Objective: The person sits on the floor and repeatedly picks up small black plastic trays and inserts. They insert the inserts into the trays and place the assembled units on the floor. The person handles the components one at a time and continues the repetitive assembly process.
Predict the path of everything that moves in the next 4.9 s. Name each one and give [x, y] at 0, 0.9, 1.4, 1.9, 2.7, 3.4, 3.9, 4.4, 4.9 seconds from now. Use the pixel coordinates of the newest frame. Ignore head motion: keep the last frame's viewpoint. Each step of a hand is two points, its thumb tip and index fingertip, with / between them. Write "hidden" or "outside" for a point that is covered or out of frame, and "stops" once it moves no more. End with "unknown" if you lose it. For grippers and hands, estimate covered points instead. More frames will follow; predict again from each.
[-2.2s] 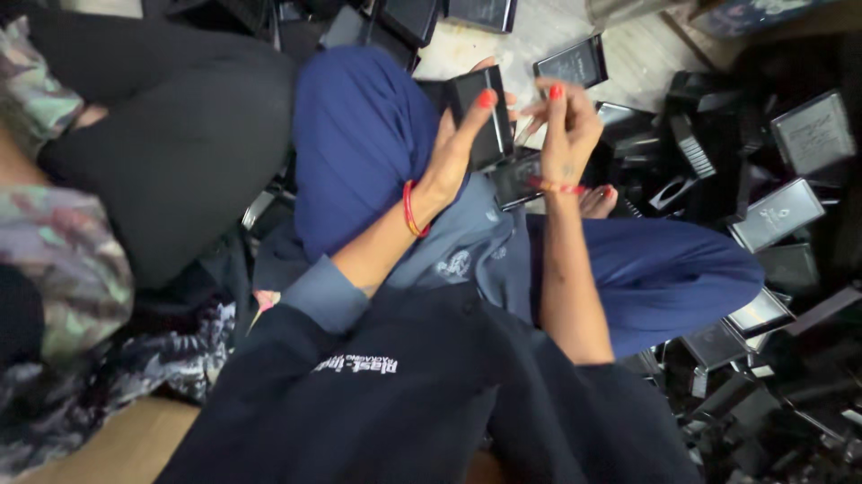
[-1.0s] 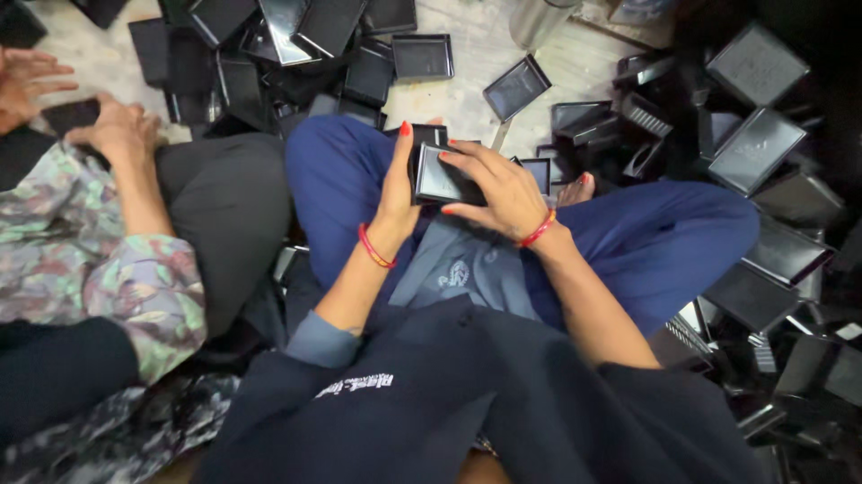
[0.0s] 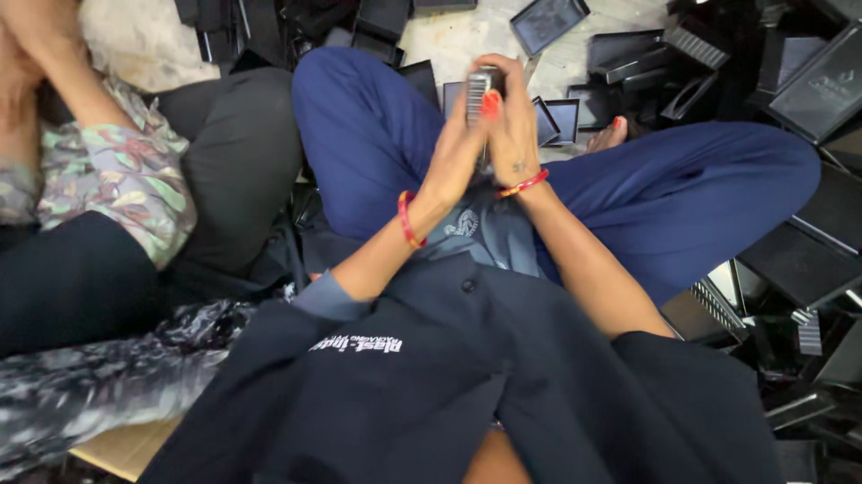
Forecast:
black ribbed plastic tray: [477, 98] [422, 130] [420, 141] [429, 149] [426, 153] [418, 164] [418, 171] [412, 137] [431, 131]
glossy black plastic insert: [493, 91] [432, 133] [430, 142] [439, 148] [435, 153] [427, 164] [427, 171] [420, 137] [440, 144]
black ribbed plastic tray: [548, 20] [532, 16] [441, 85] [458, 97] [452, 98] [461, 111] [456, 121] [456, 97] [434, 99]
glossy black plastic insert: hidden hidden hidden [557, 43] [492, 99] [480, 110] [471, 121] [465, 95] [444, 108]
left hand: [486, 113]/[478, 71] [424, 73]/[438, 64] [417, 72]/[457, 53] [426, 79]/[472, 69] [441, 85]/[460, 86] [455, 100]/[463, 73] [453, 110]/[458, 80] [391, 56]/[423, 45] [402, 83]/[419, 72]
right hand: [488, 91]/[489, 60] [511, 48]/[523, 35] [545, 40]/[549, 26] [589, 15]/[596, 17] [493, 107]/[501, 39] [482, 108]/[480, 48] [472, 125]/[466, 63] [451, 128]/[471, 98] [431, 168]/[461, 107]

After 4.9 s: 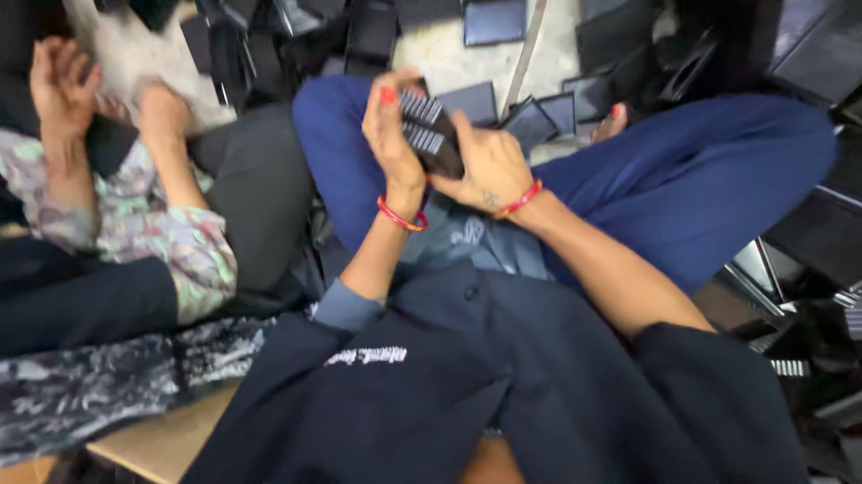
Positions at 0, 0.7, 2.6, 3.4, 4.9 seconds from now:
black ribbed plastic tray: [423, 142] [117, 341] hidden hidden hidden
glossy black plastic insert: [434, 153] [122, 346] hidden hidden hidden
black ribbed plastic tray: [423, 110] [125, 317] hidden hidden hidden
glossy black plastic insert: [434, 118] [134, 319] hidden hidden hidden
black ribbed plastic tray: hidden hidden hidden [394, 75] [458, 149]
glossy black plastic insert: hidden hidden hidden [412, 85] [470, 155]
left hand: [386, 100]/[404, 87] [182, 290]/[116, 321] [261, 265]/[184, 290] [416, 83]/[380, 37] [464, 160]/[461, 127]
right hand: [429, 178]/[452, 115] [413, 65]/[409, 37] [543, 3]/[553, 0] [424, 120]/[420, 58] [450, 94]/[480, 104]

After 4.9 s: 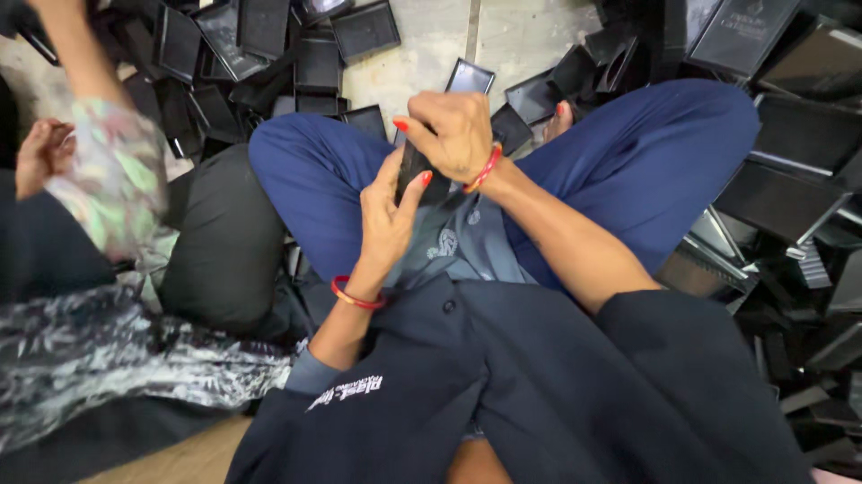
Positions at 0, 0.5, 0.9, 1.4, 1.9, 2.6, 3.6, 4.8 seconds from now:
black ribbed plastic tray: [418, 168] [385, 191] [389, 204] [394, 213] [389, 214] [376, 226] [346, 197] [340, 222]
glossy black plastic insert: [430, 172] [394, 190] [396, 203] [401, 211] [396, 212] [384, 226] [355, 203] [346, 226]
black ribbed plastic tray: hidden hidden hidden [413, 42] [373, 57] [384, 167] [352, 168] [321, 197]
glossy black plastic insert: hidden hidden hidden hidden [384, 53] [398, 160] [370, 181] [328, 204]
left hand: [425, 178]/[417, 145] [353, 169]/[379, 165] [368, 163]/[398, 159] [384, 169]/[411, 152] [379, 158]/[386, 127] [380, 164]/[392, 149] [299, 154]/[287, 134] [344, 246]/[296, 217]

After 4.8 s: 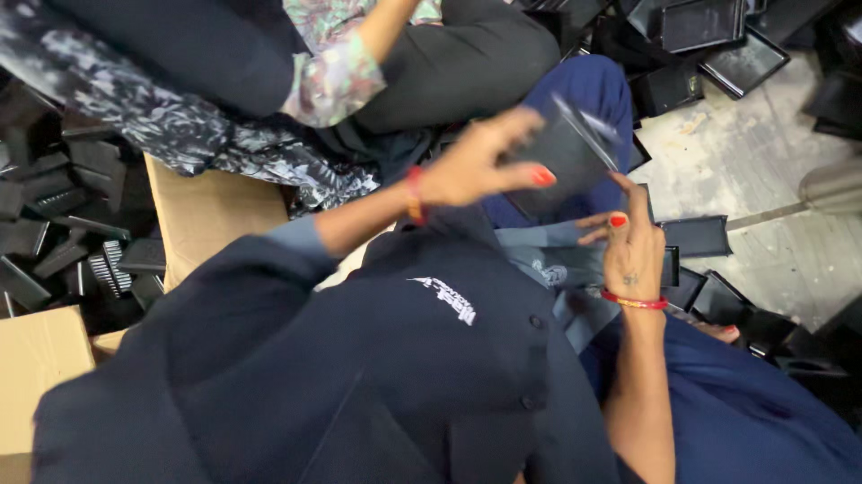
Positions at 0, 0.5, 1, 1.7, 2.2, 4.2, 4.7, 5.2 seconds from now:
black plastic tray: [626, 210] [626, 210] [626, 210] [615, 228] [687, 168] [99, 16] hidden hidden
glossy black plastic insert: [695, 237] [695, 237] [695, 237] [660, 235] [702, 210] [111, 26] hidden hidden
black plastic tray: [639, 262] [639, 262] [639, 262] [639, 262] [639, 262] [614, 265] [620, 261] [677, 223]
left hand: [537, 182]/[538, 125] [152, 18]/[119, 19] [347, 20]/outside [583, 226]/[631, 213] [686, 140]/[695, 162] [131, 25]/[90, 26] unknown
right hand: [616, 211]/[616, 182] [550, 240]/[564, 211] [546, 237]/[562, 214] [682, 214]/[682, 216] [702, 201]/[722, 221] [628, 250]/[651, 238] [648, 256]/[656, 253] [713, 216]/[710, 213]

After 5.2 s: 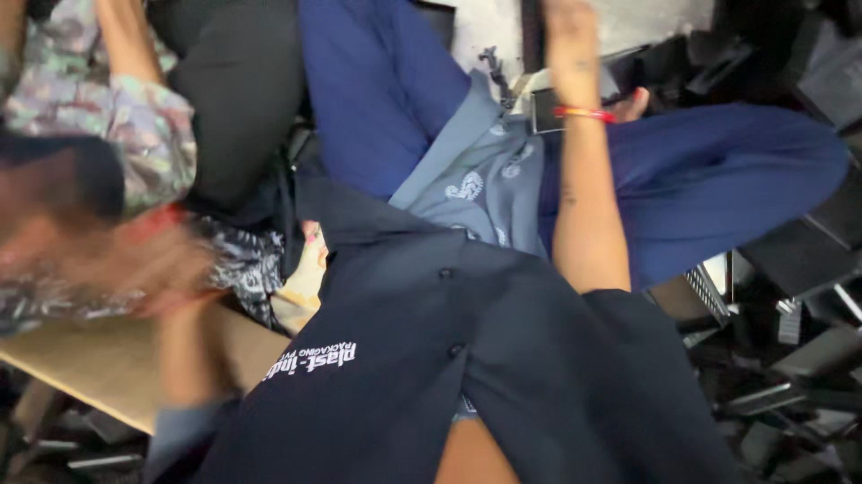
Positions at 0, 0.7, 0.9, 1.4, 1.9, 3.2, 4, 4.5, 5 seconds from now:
black plastic tray: [533, 34] [443, 43] [451, 39] [457, 49] [465, 58] [492, 78] [448, 89] [441, 98] [433, 87]
glossy black plastic insert: hidden hidden hidden [500, 39] [490, 54] [500, 88] [461, 107] [455, 111] [445, 99]
glossy black plastic insert: hidden hidden hidden hidden hidden hidden [590, 27] [538, 47] [537, 83]
black plastic tray: [547, 110] [547, 110] [547, 110] [547, 110] [547, 110] [547, 110] [547, 110] [547, 110] [535, 96]
left hand: [220, 155]/[106, 122] [396, 11]/[455, 18] [400, 10]/[474, 7] [433, 20]/[483, 12] [435, 25]/[472, 21] [503, 103]/[495, 56] [462, 41]/[498, 11] [462, 50]/[503, 24] [451, 29]/[492, 10]
right hand: [553, 2]/outside [531, 21]/[541, 13] [605, 38]/[610, 42] [498, 72]/[522, 48] [482, 44]/outside [491, 39]/[514, 50] [612, 33]/[625, 19] [521, 88]/[542, 8] [542, 108]/[535, 39]

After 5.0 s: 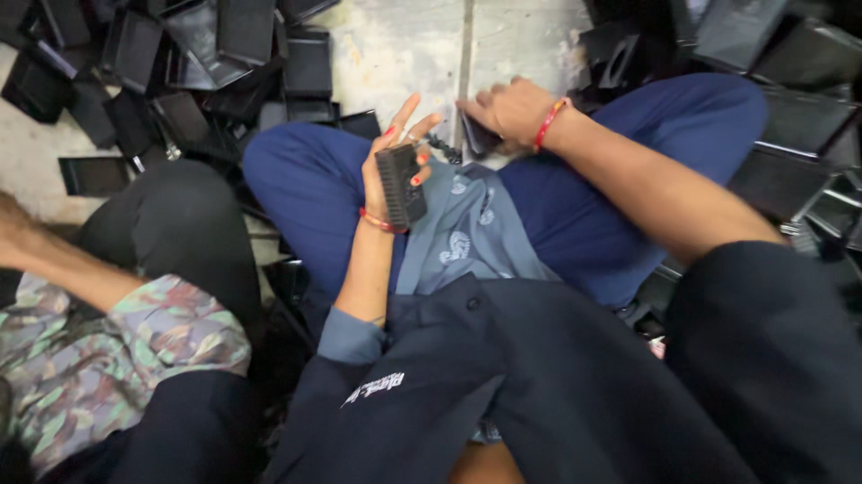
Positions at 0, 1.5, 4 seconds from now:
black plastic tray: [399, 186] [407, 160] [262, 287]
glossy black plastic insert: [409, 183] [414, 162] [267, 284]
glossy black plastic insert: [478, 128] [431, 147] [268, 266]
black plastic tray: [482, 140] [422, 141] [266, 275]
left hand: [389, 127]/[414, 93] [371, 102]/[360, 80] [293, 250]/[243, 244]
right hand: [493, 146]/[459, 95] [428, 161]/[419, 108] [465, 148]/[447, 99]

